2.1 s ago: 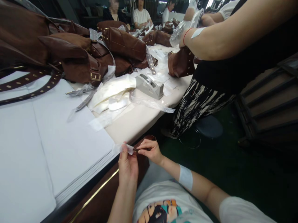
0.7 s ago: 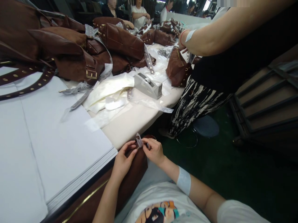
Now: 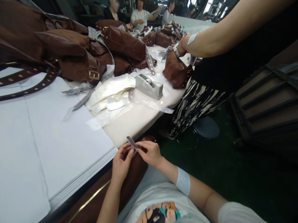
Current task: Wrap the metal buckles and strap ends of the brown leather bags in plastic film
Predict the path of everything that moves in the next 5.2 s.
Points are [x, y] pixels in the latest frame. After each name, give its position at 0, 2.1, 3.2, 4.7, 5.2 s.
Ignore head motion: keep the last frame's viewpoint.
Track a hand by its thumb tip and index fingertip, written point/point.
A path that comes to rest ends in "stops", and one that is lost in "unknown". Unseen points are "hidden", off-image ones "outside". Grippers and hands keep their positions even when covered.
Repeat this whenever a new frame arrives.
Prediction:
brown leather bag with studded strap: [103, 193] hidden [137, 155] [132, 168] [135, 159]
small clear plastic sleeve: [132, 143] hidden [130, 144] [127, 145] [126, 148]
right hand: [136, 148]/[134, 144] [152, 78]/[155, 81] [167, 83]/[168, 86] [131, 153]/[134, 154] [112, 105]/[110, 103]

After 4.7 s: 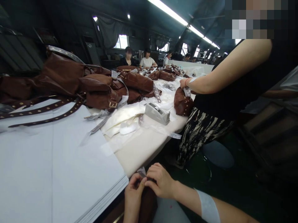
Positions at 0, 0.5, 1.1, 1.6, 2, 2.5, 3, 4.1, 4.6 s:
brown leather bag with studded strap: [145, 204] [147, 192] [146, 197] [145, 203] [143, 211] [142, 202] [144, 176] [145, 213] [146, 219]
small clear plastic sleeve: [142, 172] [140, 177] hidden hidden hidden hidden hidden [150, 185] [150, 185]
medium clear plastic sleeve: hidden [125, 130] [129, 135] [134, 142] [137, 166] [131, 172] [121, 166] [124, 159] [125, 162]
left hand: [147, 178]/[143, 180] [141, 183]/[139, 175] unknown
right hand: [145, 183]/[148, 184] [129, 131]/[128, 128] [124, 115]/[125, 115] [137, 133]/[137, 135] [141, 166]/[139, 156] [163, 168]/[161, 177] [166, 151]/[164, 148] [154, 176]/[155, 164] [154, 175]/[152, 155]

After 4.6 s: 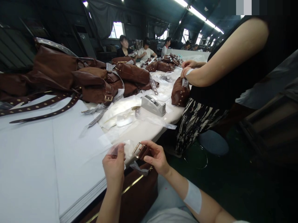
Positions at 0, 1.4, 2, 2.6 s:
medium clear plastic sleeve: [118, 150] [123, 154] [125, 154] [125, 156]
left hand: [124, 143]/[123, 145] [120, 151]/[125, 149] [119, 150]/[126, 149] [117, 153]/[124, 151]
right hand: [144, 160]/[143, 143] [138, 155]/[139, 147] [138, 160]/[136, 148] [137, 159]/[139, 156]

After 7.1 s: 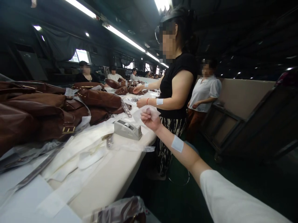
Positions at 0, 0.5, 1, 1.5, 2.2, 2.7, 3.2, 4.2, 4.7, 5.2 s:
brown leather bag with studded strap: [121, 214] [121, 214] [121, 214] [121, 214] [121, 214] outside outside hidden outside hidden
long clear plastic sleeve: [146, 116] [132, 154] outside outside hidden hidden hidden hidden hidden hidden

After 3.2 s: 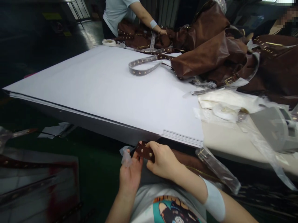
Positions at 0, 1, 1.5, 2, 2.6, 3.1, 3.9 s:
brown leather bag with studded strap: [189, 166] [160, 193] [177, 171] [176, 175] [175, 181] [193, 170] outside
long clear plastic sleeve: [126, 155] [141, 141] [149, 132] [51, 160] [106, 129] [129, 130] hidden
right hand: [152, 159]/[146, 150] [130, 133]/[115, 156] [175, 70]/[172, 66] unknown

